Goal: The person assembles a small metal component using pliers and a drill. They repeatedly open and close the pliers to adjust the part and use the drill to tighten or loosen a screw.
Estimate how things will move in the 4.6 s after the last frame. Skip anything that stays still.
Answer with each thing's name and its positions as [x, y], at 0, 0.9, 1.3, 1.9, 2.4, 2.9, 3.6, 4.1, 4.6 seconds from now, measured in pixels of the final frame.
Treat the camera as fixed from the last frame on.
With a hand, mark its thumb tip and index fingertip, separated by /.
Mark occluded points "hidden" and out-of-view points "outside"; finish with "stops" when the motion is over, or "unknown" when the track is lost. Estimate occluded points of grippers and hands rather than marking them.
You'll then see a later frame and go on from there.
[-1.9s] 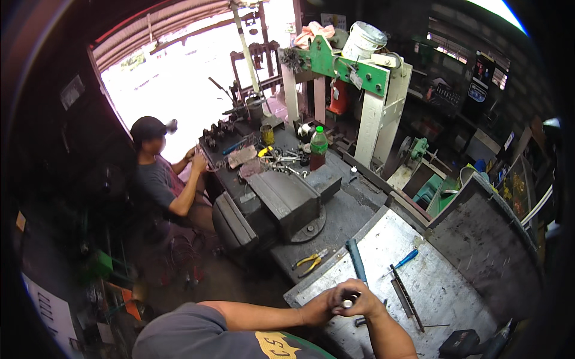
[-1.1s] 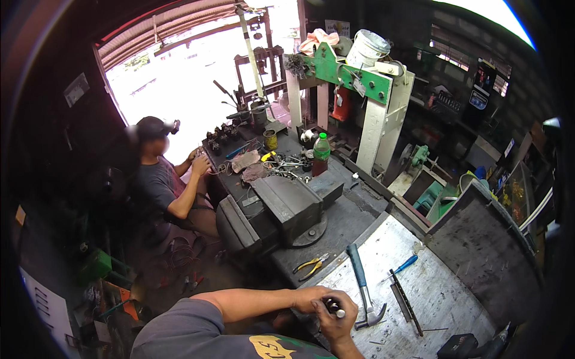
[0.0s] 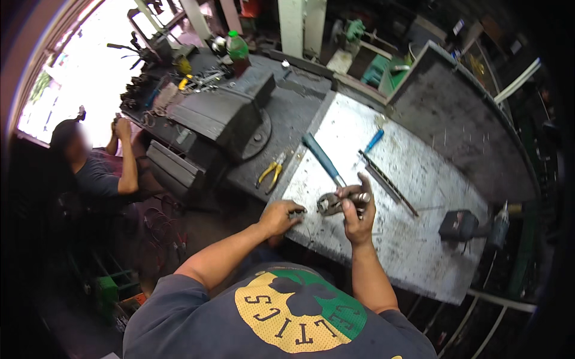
metal locking pliers: [341, 203] [325, 202] [320, 206] [325, 207] [326, 208] [326, 212] [315, 214] [324, 203] [321, 202]
small dark metal component: [296, 214] [288, 199] [289, 198] [300, 201] hidden hidden hidden hidden hidden
left hand: [302, 222]/[304, 212] [306, 221]/[314, 203] [303, 220]/[317, 206] [315, 231]/[333, 207] [321, 230]/[336, 209] [326, 227]/[330, 215] [315, 225]/[322, 211] [322, 211]/[328, 191] [306, 213]/[309, 194]
right hand: [347, 200]/[356, 178] [341, 220]/[361, 197] [322, 221]/[353, 209] [309, 217]/[344, 214] [301, 214]/[344, 198] [303, 200]/[325, 200] [309, 219]/[313, 208] [306, 213]/[312, 197] [302, 206]/[313, 183]

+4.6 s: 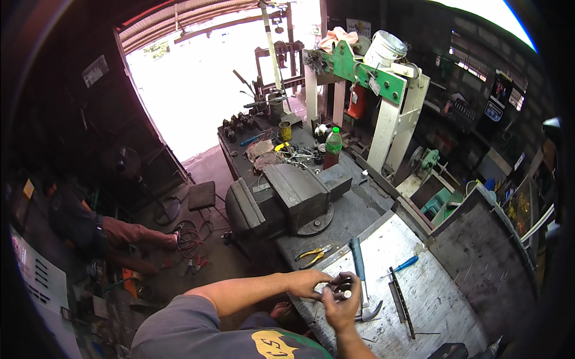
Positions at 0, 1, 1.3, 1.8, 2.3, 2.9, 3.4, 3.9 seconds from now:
metal locking pliers: [340, 292] [336, 298] [336, 293] [336, 293] [324, 308] [364, 311] [338, 301] [344, 312]
left hand: [323, 298]/[333, 285] [319, 304]/[333, 293] [327, 300]/[333, 282] [333, 310]/[340, 292] [313, 311]/[323, 297] [336, 327]/[356, 296] [339, 308]/[344, 304] [345, 317]/[352, 313]
right hand: [325, 288]/[341, 275] [321, 295]/[332, 286] [328, 306]/[324, 291] [324, 301]/[324, 285] [312, 319]/[310, 311] [362, 316]/[374, 306] [369, 329]/[373, 324] [379, 338]/[375, 334]

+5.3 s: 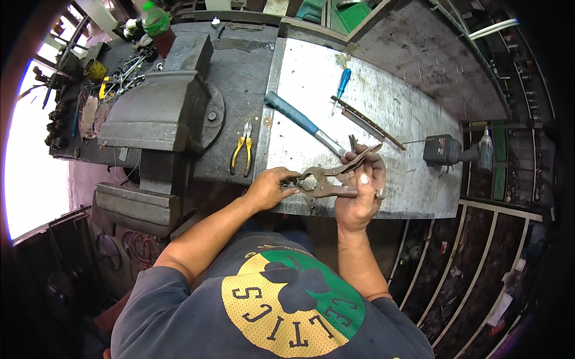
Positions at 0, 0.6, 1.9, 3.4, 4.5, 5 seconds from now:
metal locking pliers: [337, 180] [353, 179] [330, 185] [342, 170] [316, 191] [329, 194]
left hand: [297, 193]/[298, 177] [335, 193]/[336, 175] [306, 183]/[297, 175] [322, 184]/[315, 163] [310, 201]/[305, 169] [314, 181]/[306, 166]
right hand: [361, 176]/[372, 150] [346, 181]/[371, 146] [300, 205]/[298, 196] [322, 190]/[324, 168] [319, 217]/[298, 206] [334, 205]/[316, 203]

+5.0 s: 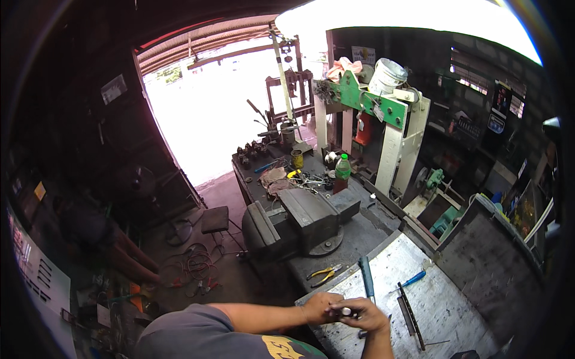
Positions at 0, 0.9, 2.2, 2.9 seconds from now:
metal locking pliers: [341, 311] [354, 299] [354, 297] [345, 295]
right hand: [338, 322]/[331, 307] [335, 292]/[341, 280] [339, 300]/[344, 289] [327, 292]/[337, 288]

